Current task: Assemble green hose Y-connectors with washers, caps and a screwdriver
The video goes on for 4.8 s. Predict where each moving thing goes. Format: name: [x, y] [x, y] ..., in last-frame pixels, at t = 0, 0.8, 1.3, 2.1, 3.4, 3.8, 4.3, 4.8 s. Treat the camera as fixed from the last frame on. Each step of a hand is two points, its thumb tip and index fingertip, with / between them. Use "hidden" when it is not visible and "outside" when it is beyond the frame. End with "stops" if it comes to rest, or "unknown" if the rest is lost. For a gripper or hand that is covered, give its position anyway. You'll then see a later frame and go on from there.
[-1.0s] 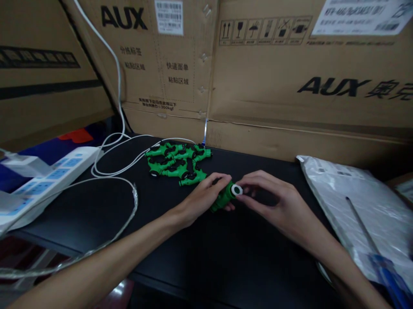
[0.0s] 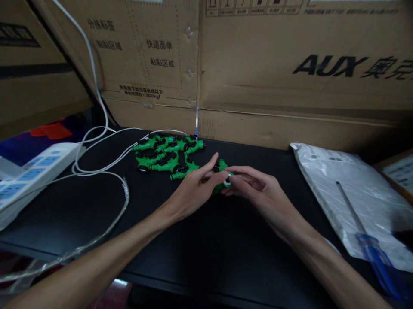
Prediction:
black threaded cap: hidden [303, 237] [303, 237] [303, 237] [233, 179] stops
left hand: [225, 171]/[217, 154] [226, 179]/[230, 162] [223, 183]/[230, 164] [230, 176]/[223, 156] [227, 177]/[216, 161] [228, 179]/[217, 162] [227, 176]/[215, 160] [231, 181]/[216, 159]
right hand: [228, 181]/[223, 172] [228, 184]/[221, 178] [227, 183]/[221, 177] [303, 235]/[294, 216] [238, 190]/[233, 176] [239, 184]/[237, 186] [248, 177]/[237, 179] [234, 187]/[236, 187]

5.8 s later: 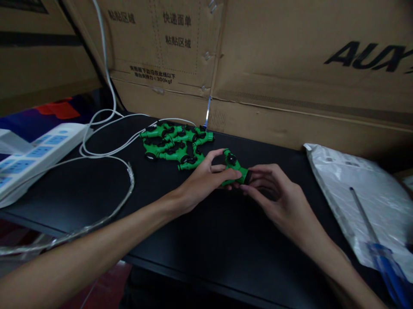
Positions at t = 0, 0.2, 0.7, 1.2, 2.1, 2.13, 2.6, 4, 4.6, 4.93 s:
green hose Y-connector: [234, 169] [235, 169] [240, 170] [235, 171] [233, 182] [233, 181] [236, 178] stops
black threaded cap: [249, 177] [251, 177] [253, 184] [250, 182] [246, 178] [246, 178] [248, 179] [242, 186] stops
small white washer: hidden hidden hidden hidden [252, 177] [251, 177] [252, 178] [243, 186] [245, 187] [243, 184]
left hand: [244, 174]/[229, 151] [244, 175]/[230, 151] [249, 179]/[235, 151] [249, 178]/[233, 153] [243, 163]/[251, 182] [243, 163]/[250, 182] [241, 164]/[249, 175] [240, 189]/[244, 162] stops
right hand: [242, 188]/[250, 174] [244, 184]/[250, 184] [254, 170]/[251, 199] [266, 175]/[259, 198] [260, 184]/[255, 179] [259, 184]/[253, 178] [254, 181]/[245, 171] [241, 191]/[233, 180] [244, 192]/[235, 180] [245, 190]/[237, 179]

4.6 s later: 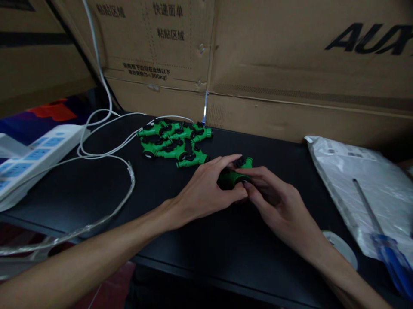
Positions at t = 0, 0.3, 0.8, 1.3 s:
left hand: [239, 186]/[241, 156] [240, 187]/[244, 155] [237, 177]/[246, 156] [242, 177]/[247, 155]

